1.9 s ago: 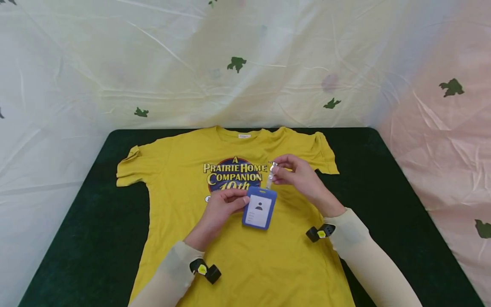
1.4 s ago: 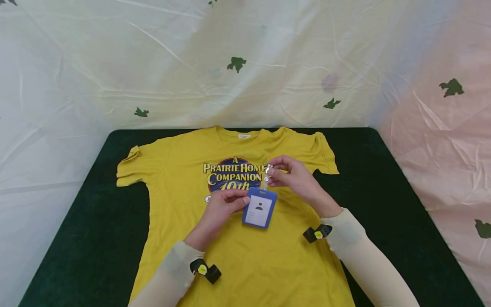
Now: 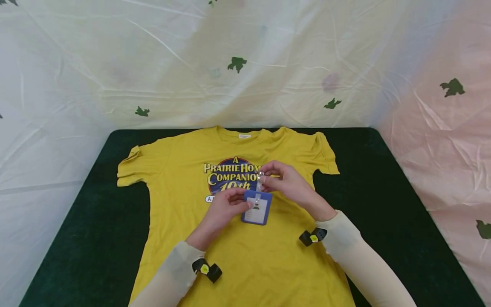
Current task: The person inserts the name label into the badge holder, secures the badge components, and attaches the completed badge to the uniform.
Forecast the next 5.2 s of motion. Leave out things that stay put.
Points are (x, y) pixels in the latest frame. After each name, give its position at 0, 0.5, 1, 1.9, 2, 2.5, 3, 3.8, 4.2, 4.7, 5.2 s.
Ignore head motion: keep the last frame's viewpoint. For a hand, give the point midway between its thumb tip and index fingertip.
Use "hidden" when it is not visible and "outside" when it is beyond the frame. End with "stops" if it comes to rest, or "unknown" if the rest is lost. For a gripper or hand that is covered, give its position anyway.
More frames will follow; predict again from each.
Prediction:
right hand: (260, 176) (260, 177) (259, 178) (258, 173) (259, 173) (258, 189) (257, 190) (257, 193) (256, 190) (258, 180) (261, 176)

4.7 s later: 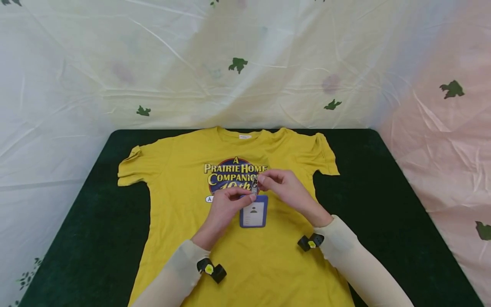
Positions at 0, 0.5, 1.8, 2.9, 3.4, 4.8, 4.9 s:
blue badge holder with ID card: (254, 211) (254, 212) (255, 209) (256, 214) (257, 215) (277, 205) (279, 204)
metal badge clip with clear strap: (255, 187) (257, 186) (257, 184) (257, 188) (258, 189) (282, 176) (283, 175)
left hand: (255, 195) (257, 196) (254, 182) (254, 178) (255, 179) (262, 162) (263, 159)
right hand: (258, 180) (261, 176) (262, 177) (259, 178) (260, 178) (286, 165) (287, 164)

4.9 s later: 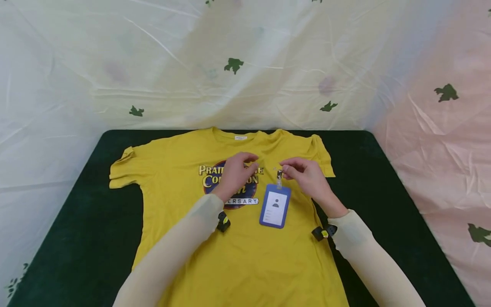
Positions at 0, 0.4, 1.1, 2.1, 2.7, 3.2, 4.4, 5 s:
blue badge holder with ID card: (275, 206) (278, 205) (277, 205) (278, 198) (277, 197) (275, 197) (272, 196) (270, 197)
metal badge clip with clear strap: (279, 177) (279, 176) (275, 176) (271, 171) (269, 170) (267, 170) (262, 170) (261, 170)
right hand: (284, 166) (283, 165) (278, 165) (269, 159) (267, 158) (267, 158) (262, 159) (264, 161)

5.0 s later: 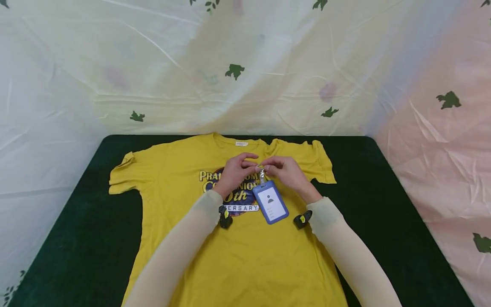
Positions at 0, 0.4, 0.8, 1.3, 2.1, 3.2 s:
left hand: (260, 162) (260, 162) (260, 162) (260, 161) (261, 163) (211, 152)
right hand: (265, 166) (265, 166) (264, 166) (266, 166) (265, 165) (288, 145)

